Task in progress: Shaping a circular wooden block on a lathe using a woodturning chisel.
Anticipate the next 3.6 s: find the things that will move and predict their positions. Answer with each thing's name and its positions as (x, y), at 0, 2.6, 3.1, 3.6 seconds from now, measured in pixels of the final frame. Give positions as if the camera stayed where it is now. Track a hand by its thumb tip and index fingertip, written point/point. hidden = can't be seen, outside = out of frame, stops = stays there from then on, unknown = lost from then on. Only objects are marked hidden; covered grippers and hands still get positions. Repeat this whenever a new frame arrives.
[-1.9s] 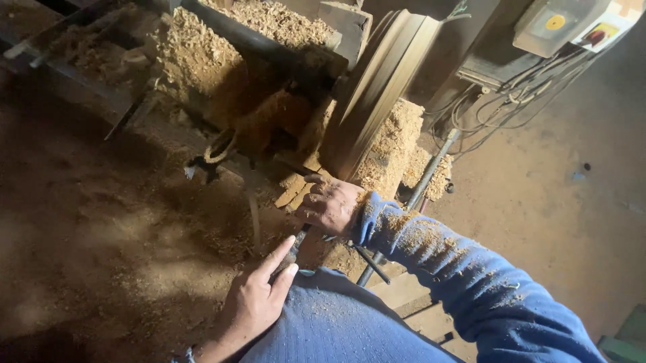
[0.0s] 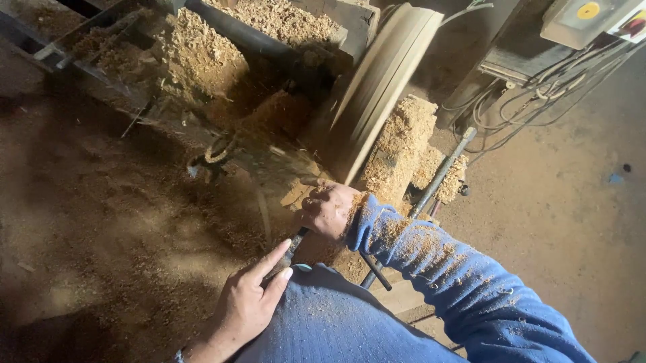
left hand: (287, 275)/(288, 242) (286, 280)/(282, 248) (299, 289)/(291, 254) (304, 290)/(296, 257)
right hand: (333, 203)/(334, 210) (292, 207)/(300, 204) (309, 218)/(299, 199) (316, 203)/(315, 205)

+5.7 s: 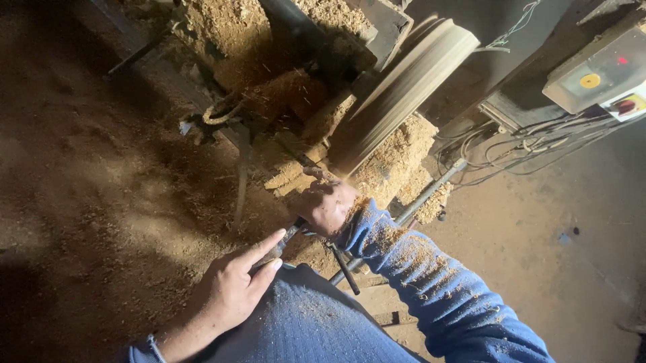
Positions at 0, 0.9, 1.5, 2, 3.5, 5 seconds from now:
right hand: (320, 222)/(325, 214) (292, 195)/(300, 195) (306, 211)/(296, 205) (285, 221)/(292, 210) (324, 167)/(328, 178) (315, 173)/(309, 167)

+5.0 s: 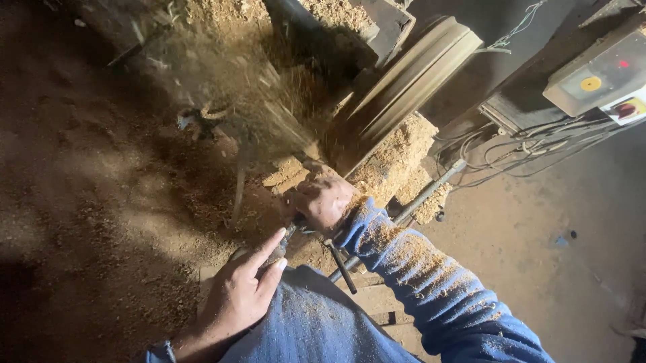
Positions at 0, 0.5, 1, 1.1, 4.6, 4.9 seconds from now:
right hand: (314, 173)/(308, 167) (301, 176)/(308, 170) (282, 193)/(289, 202) (279, 192)/(290, 206) (309, 208)/(313, 212) (301, 213)/(308, 215)

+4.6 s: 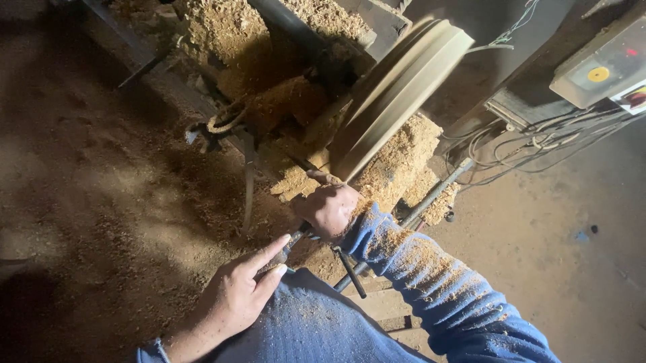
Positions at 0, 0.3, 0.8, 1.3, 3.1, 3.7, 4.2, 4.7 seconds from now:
right hand: (314, 215)/(317, 219) (306, 220)/(312, 223) (305, 203)/(314, 202) (314, 186)/(330, 189) (335, 187)/(334, 199) (323, 179)/(320, 175) (323, 208)/(325, 208) (321, 187)/(318, 185)

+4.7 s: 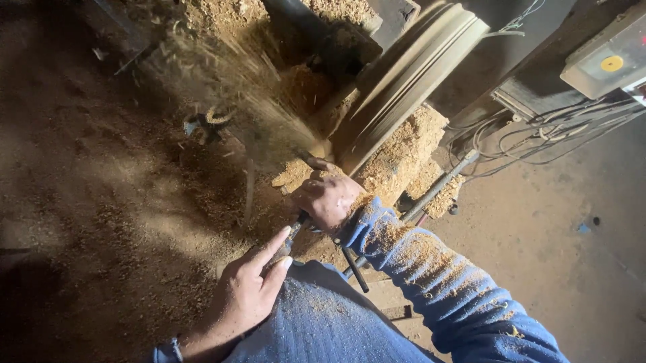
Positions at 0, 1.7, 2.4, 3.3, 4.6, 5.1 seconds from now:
woodturning chisel: (297, 226) (293, 217) (291, 218) (290, 219) (289, 211) (290, 209)
left hand: (286, 263)/(290, 230) (285, 256)/(286, 223) (284, 254)/(287, 221) (280, 253)/(283, 219) stops
right hand: (322, 180)/(319, 178) (297, 191)/(293, 183) (297, 187)/(303, 178) (304, 187)/(305, 173) (295, 190)/(293, 183) (298, 181)/(295, 180)

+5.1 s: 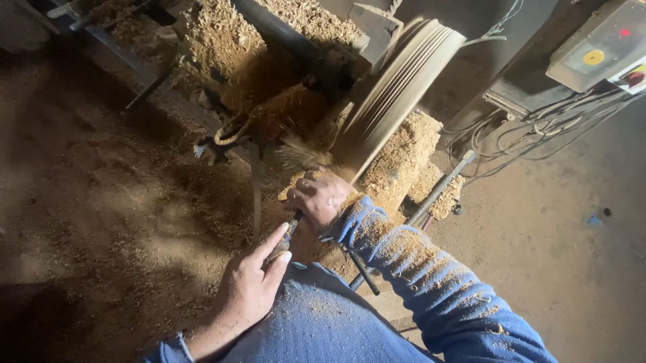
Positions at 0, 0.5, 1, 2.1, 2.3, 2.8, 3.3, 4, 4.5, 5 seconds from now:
right hand: (300, 195)/(297, 194) (287, 188)/(292, 183) (287, 185)/(292, 181) (287, 188)/(296, 182) (284, 190)/(292, 185) (295, 191)/(296, 185) (284, 185)/(291, 184) (286, 188)/(287, 183) (291, 186)/(288, 183) (298, 187)/(300, 182)

